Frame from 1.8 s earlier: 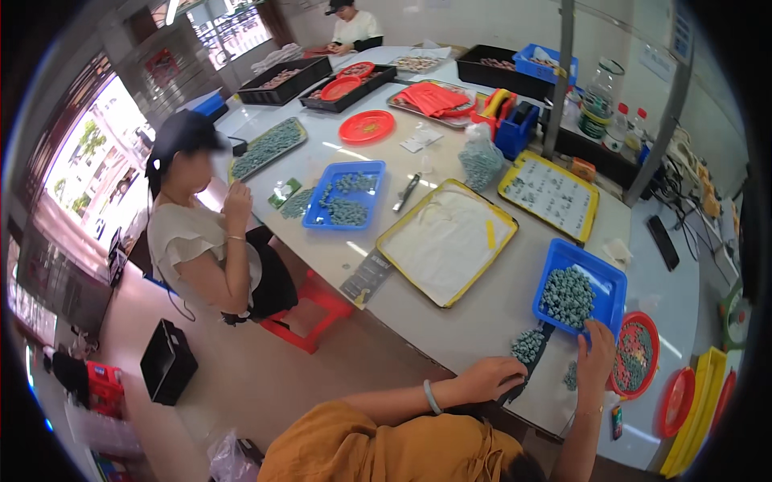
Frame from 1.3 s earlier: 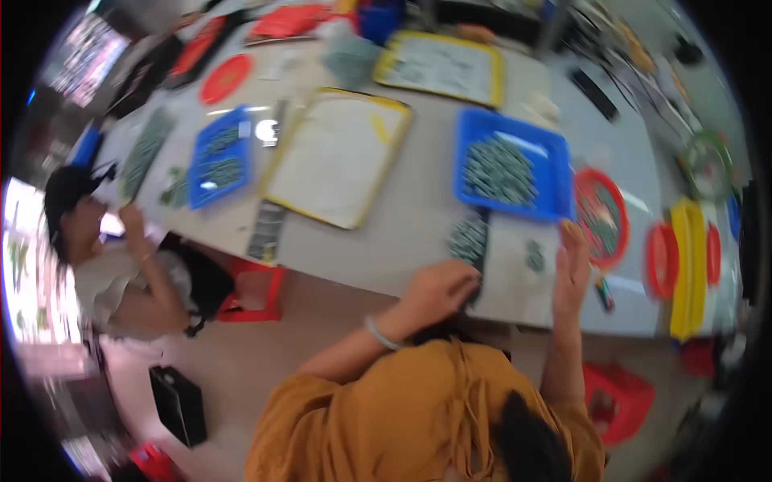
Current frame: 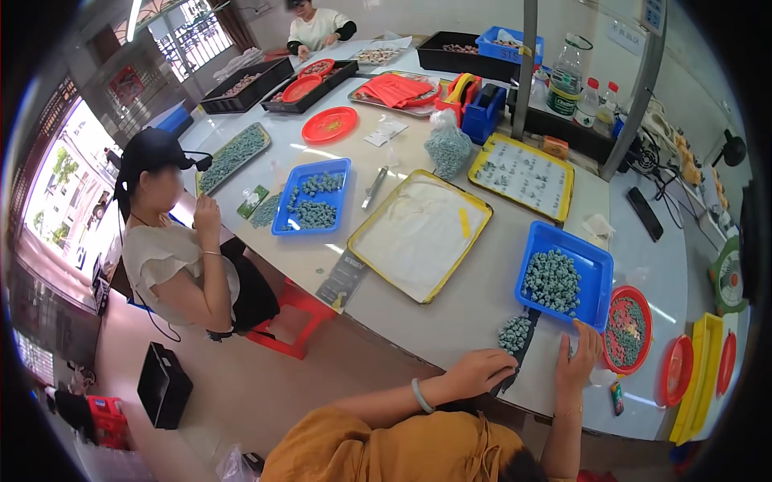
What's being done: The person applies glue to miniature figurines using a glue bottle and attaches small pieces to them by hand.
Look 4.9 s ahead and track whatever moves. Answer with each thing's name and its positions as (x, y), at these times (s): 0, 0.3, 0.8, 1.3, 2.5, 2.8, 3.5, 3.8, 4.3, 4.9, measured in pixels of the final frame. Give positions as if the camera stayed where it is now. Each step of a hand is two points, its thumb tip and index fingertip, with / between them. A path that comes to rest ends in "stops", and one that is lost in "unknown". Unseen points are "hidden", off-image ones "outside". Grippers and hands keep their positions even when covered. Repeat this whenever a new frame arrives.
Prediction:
small green glue tube: (616, 399) (616, 399) (616, 399) (616, 399) (616, 399) (616, 399) (583, 426) (556, 416) (538, 408) (538, 408)
miniature green figurine: hidden hidden hidden hidden hidden (517, 361) (513, 375) (510, 374) (566, 425) hidden
left hand: (511, 372)/(512, 366) (492, 351)/(496, 345) (289, 54)/(303, 45) (501, 445)/(506, 439) (534, 400)/(532, 396) (514, 369)/(519, 357) (509, 381)/(515, 369) (505, 377)/(516, 366) (562, 428)/(572, 419) (641, 427)/(641, 423)
right hand: (566, 338)/(578, 322) (564, 339)/(576, 325) (566, 334)/(577, 321) (569, 337)/(579, 323) (570, 347)/(568, 346) (553, 381)/(561, 379) (611, 390)/(618, 384) (603, 386)/(611, 384) (623, 396)/(626, 398) (621, 391)/(622, 383)

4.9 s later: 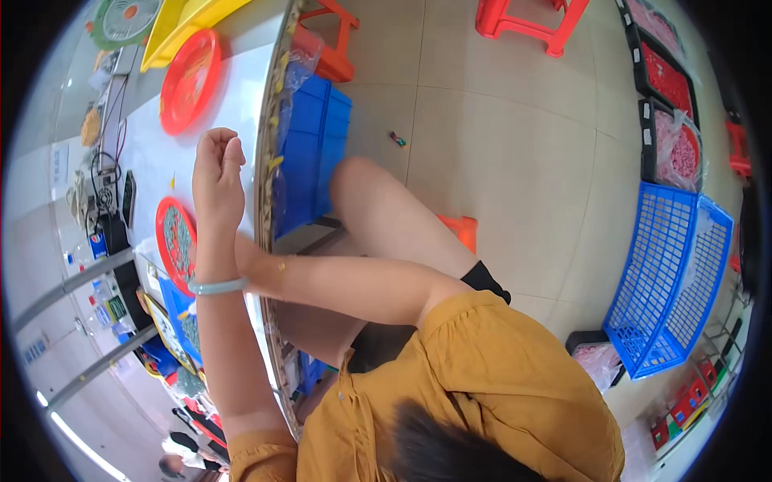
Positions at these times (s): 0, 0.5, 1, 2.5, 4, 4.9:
small green glue tube: (397, 139) (397, 139) (399, 150) (520, 159) (254, 216) (193, 244)
left hand: (236, 142)/(237, 139) (236, 112)/(231, 124) (232, 134)/(205, 139) (238, 185)/(212, 154) (285, 404)/(280, 402) (281, 408)/(278, 408)
right hand: (199, 277)/(197, 272) (414, 159)/(414, 157) (403, 159)/(402, 159) (500, 164)/(512, 163) (244, 253)/(226, 224) (170, 271)/(206, 257)

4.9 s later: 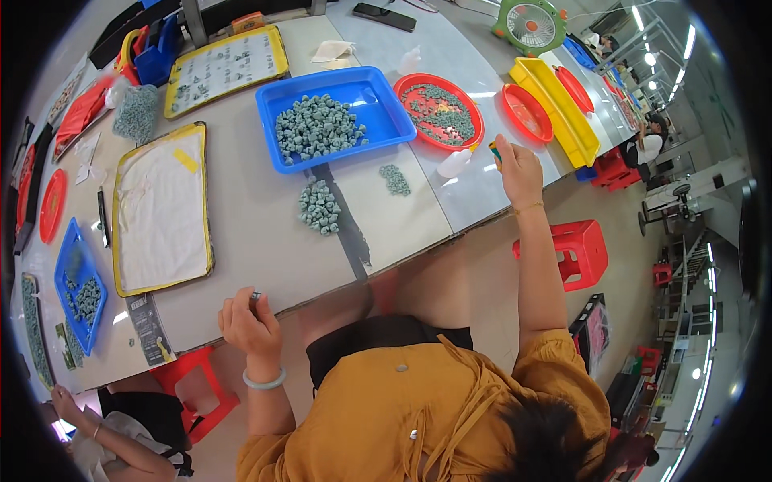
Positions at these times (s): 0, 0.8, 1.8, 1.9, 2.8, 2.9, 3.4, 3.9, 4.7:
white glue bottle with yellow nozzle: (455, 163) (455, 163) (455, 163) (455, 163) (455, 163) (455, 163) (455, 163) (432, 197) (418, 207)
small green glue tube: (496, 151) (494, 151) (479, 170) stops
miniature green figurine: (256, 296) (256, 297) (253, 312) (249, 319) (244, 315) (244, 314) (310, 273) (362, 240) (362, 234)
left hand: (258, 293)/(250, 289) (262, 295)/(250, 290) (257, 307)/(246, 303) (253, 316)/(240, 312) (246, 312)/(234, 308) (246, 312)/(234, 308) (304, 277)/(295, 263) (363, 248)/(357, 233) (371, 240)/(359, 227)
right hand: (500, 136)/(499, 168) (501, 137)/(501, 160) (480, 147)/(481, 134) (493, 171)/(502, 159) (388, 177)/(422, 135) (395, 190)/(426, 143) (458, 179)/(476, 157) (424, 217)/(418, 201) (436, 211)/(423, 201)

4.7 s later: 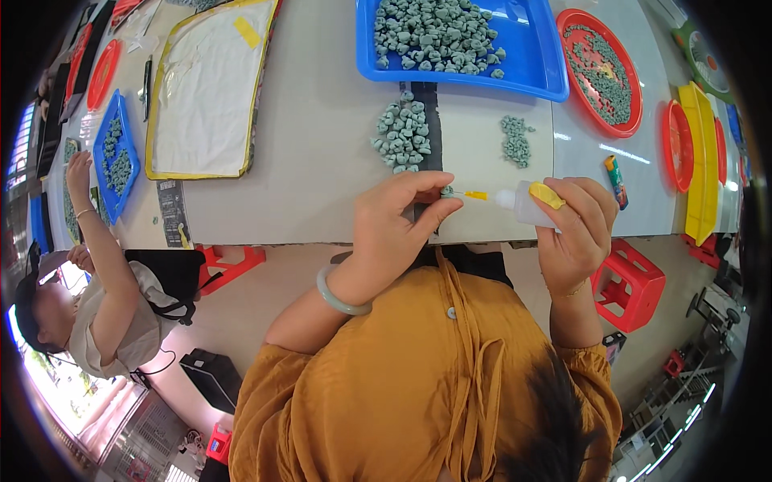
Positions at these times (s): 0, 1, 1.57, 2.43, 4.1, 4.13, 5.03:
white glue bottle with yellow nozzle: (531, 202) (533, 206) (576, 177) (598, 159) stops
right hand: (547, 210)/(541, 196) (548, 212)/(539, 193) (567, 184)/(579, 167) (540, 137)/(541, 125) (501, 187)/(504, 182) (502, 187)/(505, 183) (495, 193)/(490, 186)

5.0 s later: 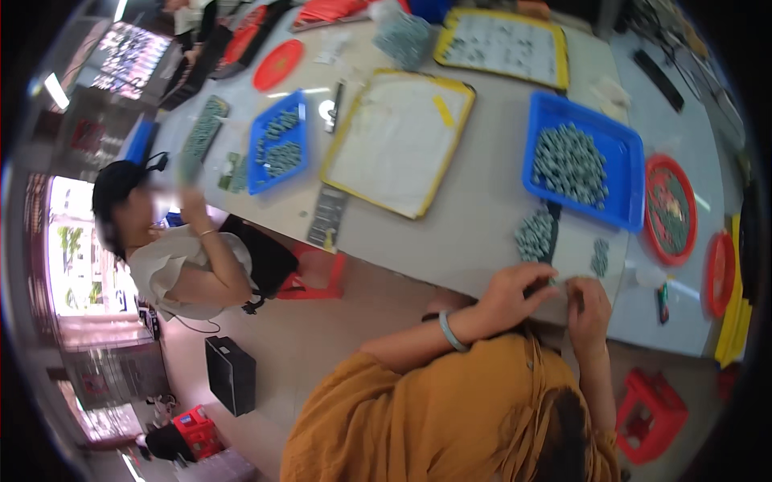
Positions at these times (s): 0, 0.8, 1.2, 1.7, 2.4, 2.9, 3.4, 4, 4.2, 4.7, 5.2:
miniature green figurine: (552, 282) (548, 281) (546, 282) (546, 283) (547, 288) (546, 290) (545, 290) (545, 288) (517, 265) hidden hidden
left hand: (552, 292)/(552, 274) (544, 291)/(550, 275) (547, 290)/(547, 273) (547, 293)/(548, 275) (544, 296)/(550, 280) (542, 299)/(547, 287) (537, 288)/(546, 278) (537, 294)/(547, 283) (511, 272)/(516, 255) (539, 160)/(537, 152) (543, 166)/(546, 163)
right hand: (576, 293)/(575, 286) (572, 291)/(575, 285) (571, 287)/(575, 275) (576, 291)/(583, 285) (556, 295)/(571, 286) (550, 294)/(572, 277) (549, 296)/(565, 302) (547, 295)/(564, 298) (547, 294)/(561, 296) (551, 287)/(562, 287) (549, 287)/(558, 288)

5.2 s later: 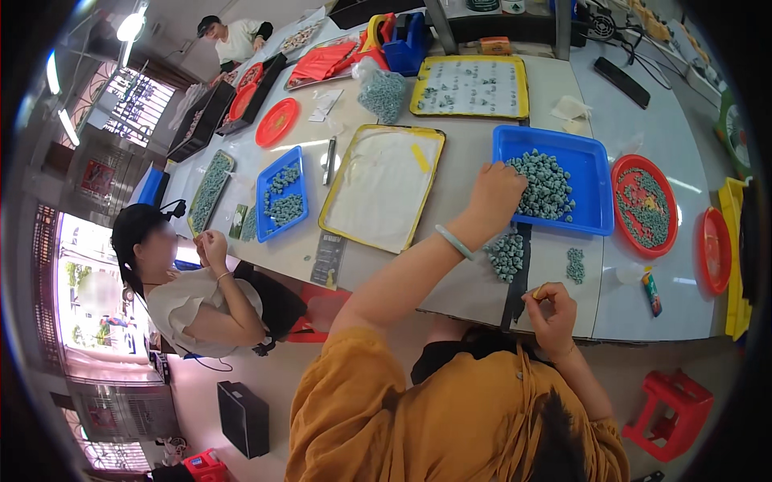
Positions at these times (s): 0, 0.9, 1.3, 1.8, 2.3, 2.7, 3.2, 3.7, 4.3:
white glue bottle with yellow nozzle: (630, 274) (625, 272) (599, 286) (621, 273) (621, 275) (622, 274) (620, 274) (553, 295) (560, 294)
miniature green figurine: hidden (528, 295) (531, 290) (509, 196) hidden hidden hidden hidden hidden
miniature green figurine: hidden hidden hidden hidden (486, 251) (507, 205) hidden hidden hidden
miniature green figurine: hidden hidden hidden hidden hidden hidden (491, 258) (529, 306) (537, 300)
left hand: (515, 192)/(517, 189) (524, 306)/(529, 290) (524, 300)/(530, 286) (504, 205)/(507, 194) (479, 257)/(485, 247) (499, 216)/(503, 205) (483, 266)/(486, 254) (520, 312)/(527, 299) (529, 307)/(535, 297)
right hand: (531, 299)/(538, 298) (609, 281)/(623, 262) (588, 297)/(596, 278) (611, 281)/(619, 267) (611, 282)/(619, 268) (612, 281)/(620, 267) (610, 280)/(619, 266) (529, 312)/(544, 290) (548, 302)/(552, 289)

